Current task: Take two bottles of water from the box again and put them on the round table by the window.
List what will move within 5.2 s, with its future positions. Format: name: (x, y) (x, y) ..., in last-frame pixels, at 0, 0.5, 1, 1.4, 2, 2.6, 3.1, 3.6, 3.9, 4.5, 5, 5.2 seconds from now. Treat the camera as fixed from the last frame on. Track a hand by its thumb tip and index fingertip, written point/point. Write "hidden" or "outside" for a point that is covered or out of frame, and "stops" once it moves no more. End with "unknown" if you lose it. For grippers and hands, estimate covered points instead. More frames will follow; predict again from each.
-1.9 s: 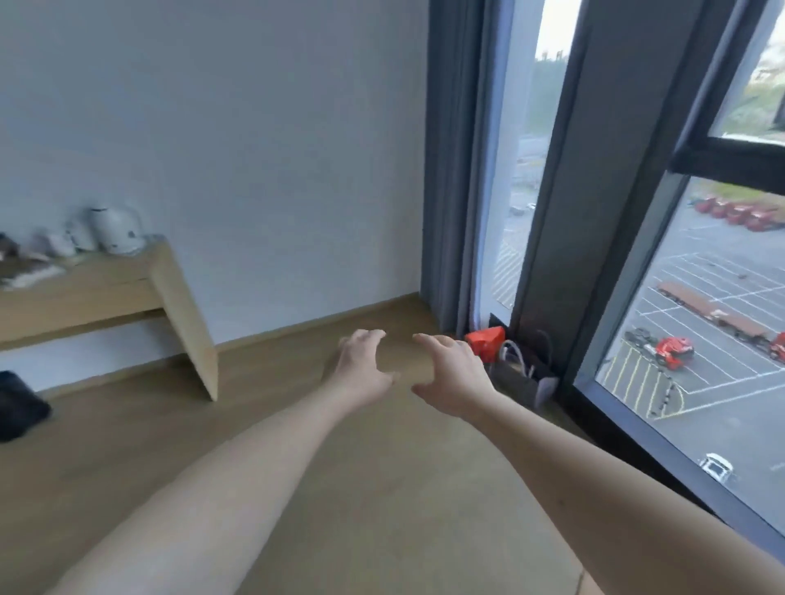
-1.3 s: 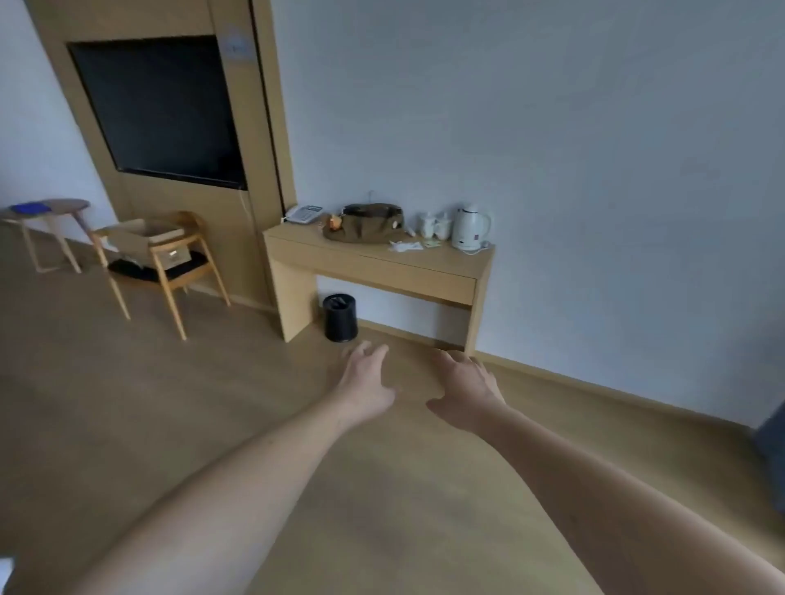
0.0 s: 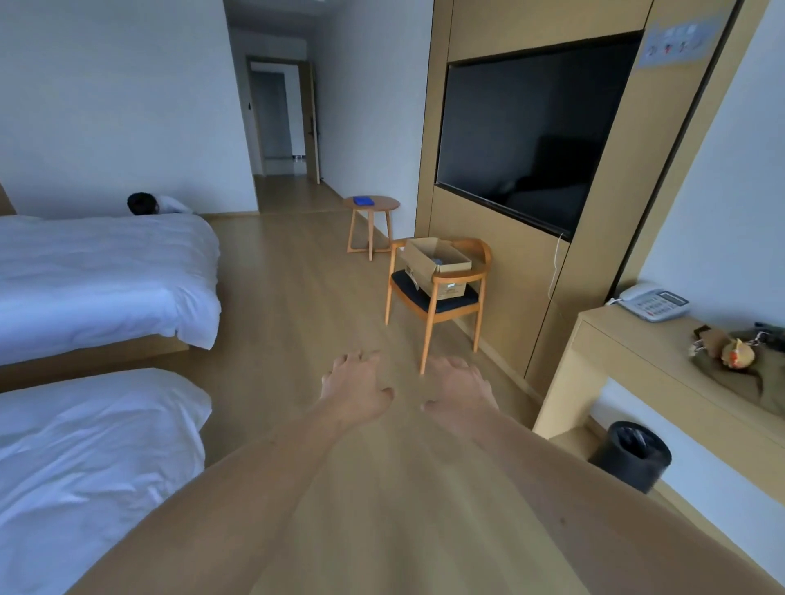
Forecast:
small clear water bottle with blue label: hidden hidden hidden hidden (433, 264) (433, 264) (433, 264) (434, 265) (434, 268) (430, 255) (455, 229) (462, 222)
small clear water bottle with blue label: hidden hidden hidden hidden hidden hidden hidden hidden hidden (440, 262) (460, 233) (464, 219)
left hand: (392, 388)/(376, 357) (375, 297)/(367, 281) (378, 248)/(371, 239) (383, 235)/(382, 230) (401, 230)/(401, 226) (421, 234)/(423, 234) (425, 249)/(429, 250) (427, 261)/(435, 260) (428, 265)/(436, 262) (426, 252)/(429, 251) (452, 223)/(459, 228) (458, 216)/(465, 220)
right hand: (429, 406)/(425, 363) (395, 307)/(399, 281) (391, 258)/(393, 242) (392, 243)/(397, 235) (404, 235)/(411, 232) (421, 234)/(427, 241) (427, 254)/(435, 261) (429, 267)/(437, 271) (430, 272)/(433, 276) (433, 262)/(444, 263) (455, 230)/(469, 233) (461, 218)/(472, 218)

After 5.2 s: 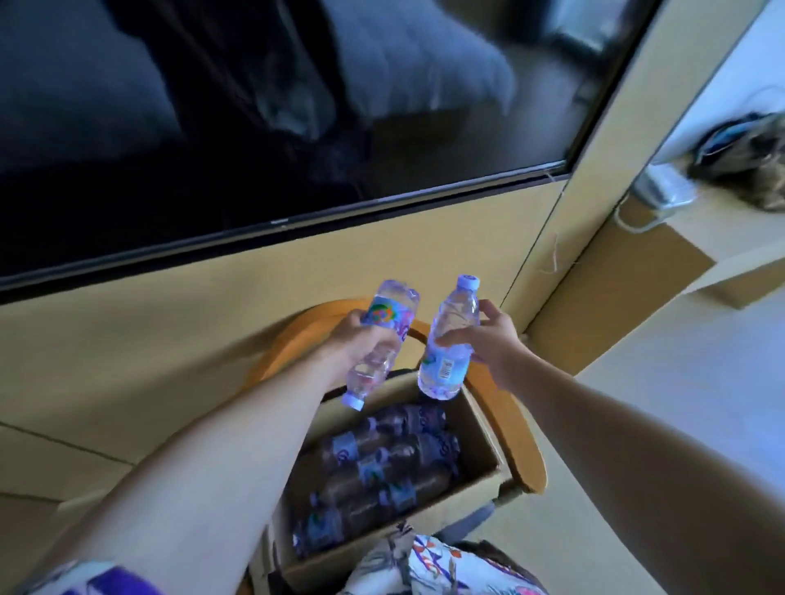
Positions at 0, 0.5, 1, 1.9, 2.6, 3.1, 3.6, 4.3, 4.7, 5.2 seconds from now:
small clear water bottle with blue label: (380, 342) (602, 339) outside outside outside outside outside outside outside outside
small clear water bottle with blue label: (449, 340) (697, 387) outside outside outside outside outside outside outside outside
left hand: (402, 349)/(386, 330) (682, 333)/(627, 342) outside outside outside outside outside outside outside outside
right hand: (438, 346)/(455, 313) (708, 357)/(700, 348) outside outside outside outside outside outside outside outside

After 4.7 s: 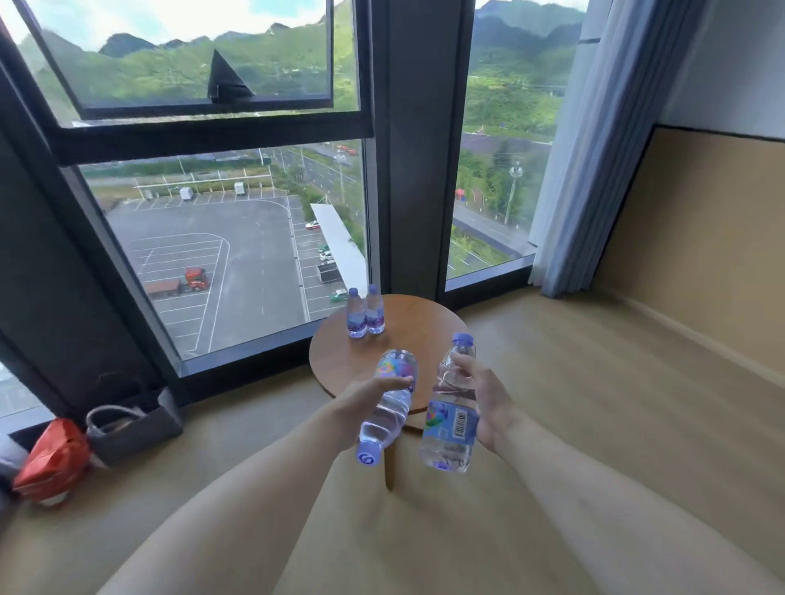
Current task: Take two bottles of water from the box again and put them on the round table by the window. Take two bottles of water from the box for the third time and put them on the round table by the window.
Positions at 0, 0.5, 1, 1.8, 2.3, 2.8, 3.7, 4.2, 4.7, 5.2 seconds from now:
small clear water bottle with blue label: (386, 405) (366, 313) (383, 290) (396, 286) (396, 285) (395, 287) (394, 272) hidden hidden hidden
small clear water bottle with blue label: (451, 405) (405, 313) (415, 285) (412, 287) (408, 284) (409, 289) (409, 269) hidden hidden hidden
left hand: (417, 384)/(402, 400) (382, 324)/(373, 314) (380, 299)/(373, 296) (393, 289)/(395, 287) (392, 294)/(393, 287) (396, 294)/(396, 289) (405, 244)/(403, 239) (479, 251)/(486, 242) (638, 399)/(682, 388) unknown
right hand: (447, 358)/(444, 372) (403, 304)/(415, 303) (404, 282)/(413, 288) (407, 289)/(414, 288) (404, 287)/(411, 284) (404, 289)/(411, 289) (418, 250)/(425, 242) (487, 258)/(510, 247) (634, 435)/(701, 453) unknown

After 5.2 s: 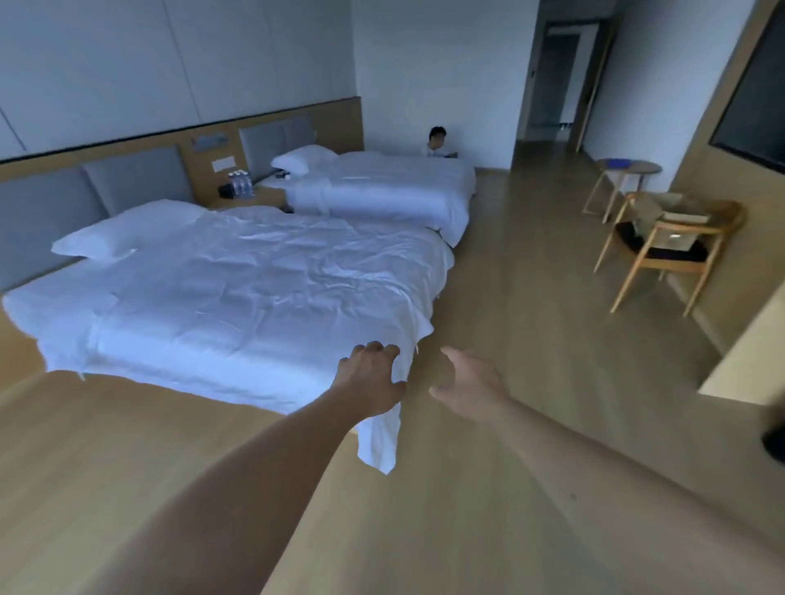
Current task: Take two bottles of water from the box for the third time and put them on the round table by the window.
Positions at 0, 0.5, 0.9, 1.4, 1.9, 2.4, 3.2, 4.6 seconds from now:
left hand: (405, 382)/(395, 351) (517, 300)/(509, 287) (545, 258)/(541, 247) (591, 226)/(588, 218) (605, 197)/(603, 193) (613, 177)/(613, 174) (657, 174)/(659, 171) (654, 212)/(662, 217)
right hand: (430, 387)/(444, 348) (532, 309)/(549, 291) (560, 266)/(578, 253) (605, 235)/(615, 229) (616, 205)/(623, 202) (621, 185)/(632, 183) (659, 180)/(667, 182) (664, 220)/(676, 225)

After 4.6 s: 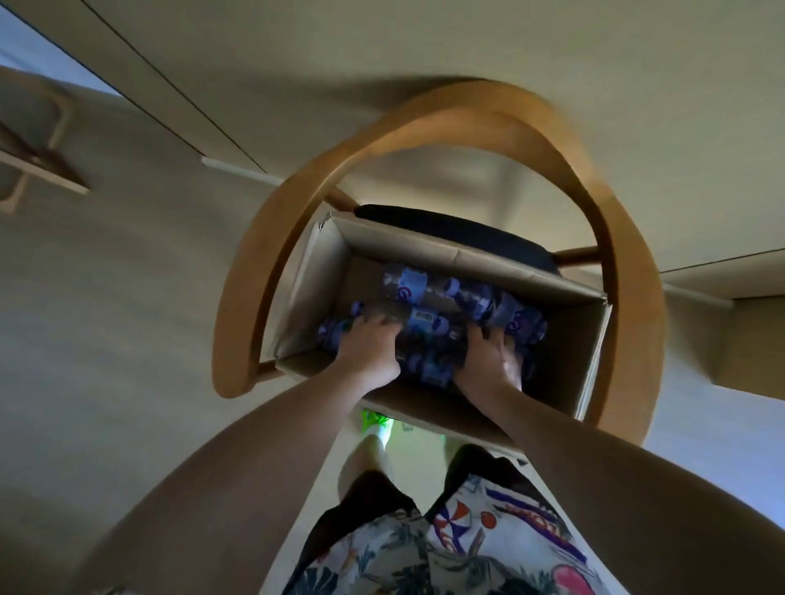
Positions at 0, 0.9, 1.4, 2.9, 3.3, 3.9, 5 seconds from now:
small clear water bottle with blue label: hidden (390, 348) (421, 309) hidden hidden hidden hidden
small clear water bottle with blue label: hidden (469, 352) (495, 317) hidden hidden hidden hidden
left hand: (389, 362)/(399, 325) (375, 361)/(391, 326) (435, 330)/(438, 281) unknown
right hand: (457, 363)/(472, 323) (462, 370)/(476, 320) (476, 326)/(519, 283) unknown

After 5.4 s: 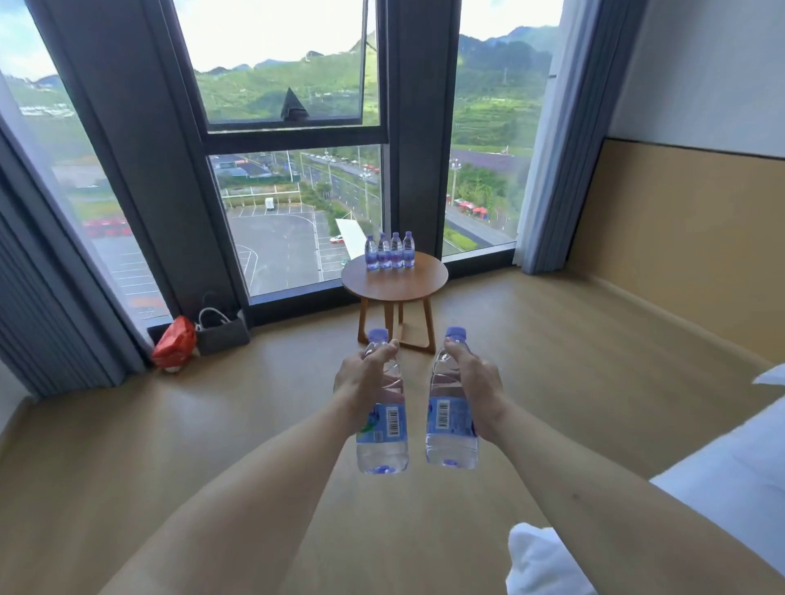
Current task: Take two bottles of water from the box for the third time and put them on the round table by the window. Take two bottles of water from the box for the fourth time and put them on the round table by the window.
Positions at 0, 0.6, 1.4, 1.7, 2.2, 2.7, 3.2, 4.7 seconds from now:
small clear water bottle with blue label: (381, 404) (367, 279) (367, 227) (363, 219) (377, 227) (382, 232) (377, 234) (375, 224)
small clear water bottle with blue label: (451, 400) (409, 276) (386, 228) (383, 221) (392, 226) (394, 235) (388, 236) (385, 223)
left hand: (393, 340)/(391, 355) (378, 263)/(375, 270) (380, 231)/(372, 234) (376, 226)/(366, 227) (382, 233)/(376, 236) (381, 240)/(376, 242) (382, 242)/(373, 245) (409, 199)/(409, 200)
right hand: (444, 342)/(442, 359) (403, 260)/(406, 270) (389, 233)/(392, 233) (386, 228)/(392, 229) (390, 236)/(396, 235) (392, 242)/(394, 243) (386, 244)/(388, 242) (415, 206)/(425, 203)

